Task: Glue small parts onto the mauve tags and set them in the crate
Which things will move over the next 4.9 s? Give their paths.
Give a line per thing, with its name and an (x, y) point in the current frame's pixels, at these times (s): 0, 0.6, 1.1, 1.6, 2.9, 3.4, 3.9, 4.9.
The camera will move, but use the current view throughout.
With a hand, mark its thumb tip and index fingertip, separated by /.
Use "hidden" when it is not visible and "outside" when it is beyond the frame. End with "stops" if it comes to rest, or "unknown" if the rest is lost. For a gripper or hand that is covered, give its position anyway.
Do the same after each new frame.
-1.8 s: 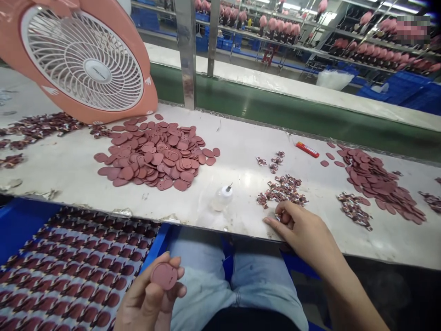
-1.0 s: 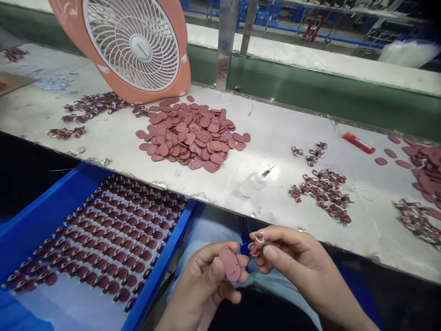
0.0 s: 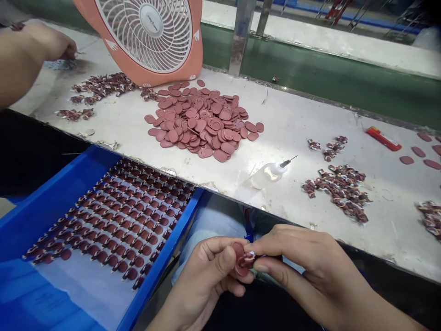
mauve oval tag: (239, 258) (237, 255) (238, 259) (235, 260) (27, 271) hidden hidden (31, 273)
small mauve strap with metal ring: (248, 259) (245, 265) (248, 275) (244, 274) (17, 278) hidden hidden (17, 277)
clear needle-tip glue bottle: (267, 176) (267, 176) (267, 176) (267, 176) (267, 176) (267, 176) (267, 176) (286, 223)
left hand: (236, 245)/(249, 252) (236, 248)/(246, 251) (237, 253)/(248, 251) (227, 253)/(243, 251) (42, 267)/(39, 272) unknown
right hand: (260, 266)/(245, 265) (258, 268)/(246, 274) (262, 277)/(243, 269) (256, 277)/(241, 262) unknown

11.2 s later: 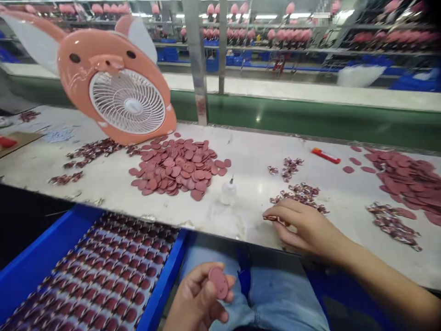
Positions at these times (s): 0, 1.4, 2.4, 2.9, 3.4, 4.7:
mauve oval tag: (218, 282) (224, 286) (218, 288) (218, 287) (218, 285) (214, 296)
small mauve strap with metal ring: (273, 218) (232, 287) (230, 300) (226, 296) (223, 292) (223, 312)
left hand: (221, 278)/(221, 268) (222, 279)/(231, 291) (221, 293)/(223, 286) unknown
right hand: (273, 224)/(262, 222) (245, 296)/(237, 304) (243, 301)/(222, 297) unknown

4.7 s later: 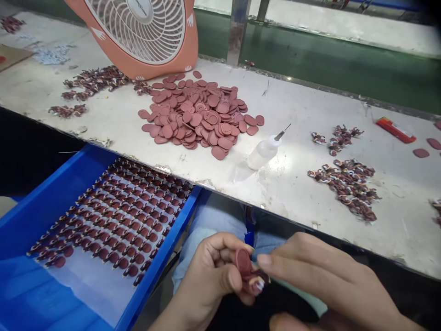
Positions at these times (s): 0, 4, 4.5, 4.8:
mauve oval tag: (243, 264) (50, 258) hidden hidden
left hand: (242, 273)/(248, 253) (58, 262)/(50, 259) (68, 259)/(61, 258) unknown

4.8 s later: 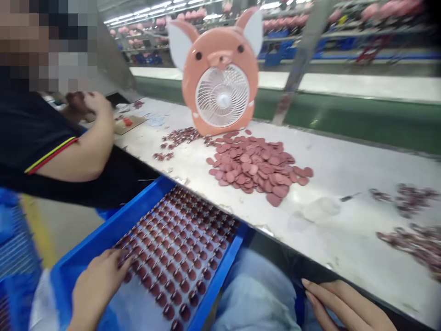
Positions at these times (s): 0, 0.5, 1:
clear needle-tip glue bottle: (324, 209) (317, 207) (351, 229)

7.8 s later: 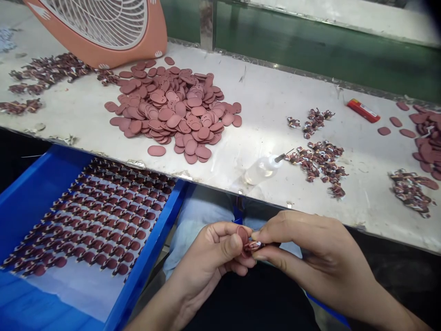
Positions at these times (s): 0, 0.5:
mauve oval tag: (242, 237) (249, 262)
small mauve strap with metal ring: (253, 246) (265, 298)
left hand: (243, 236)/(249, 245) (257, 286)/(255, 261)
right hand: (258, 254)/(256, 251) (270, 304)/(257, 290)

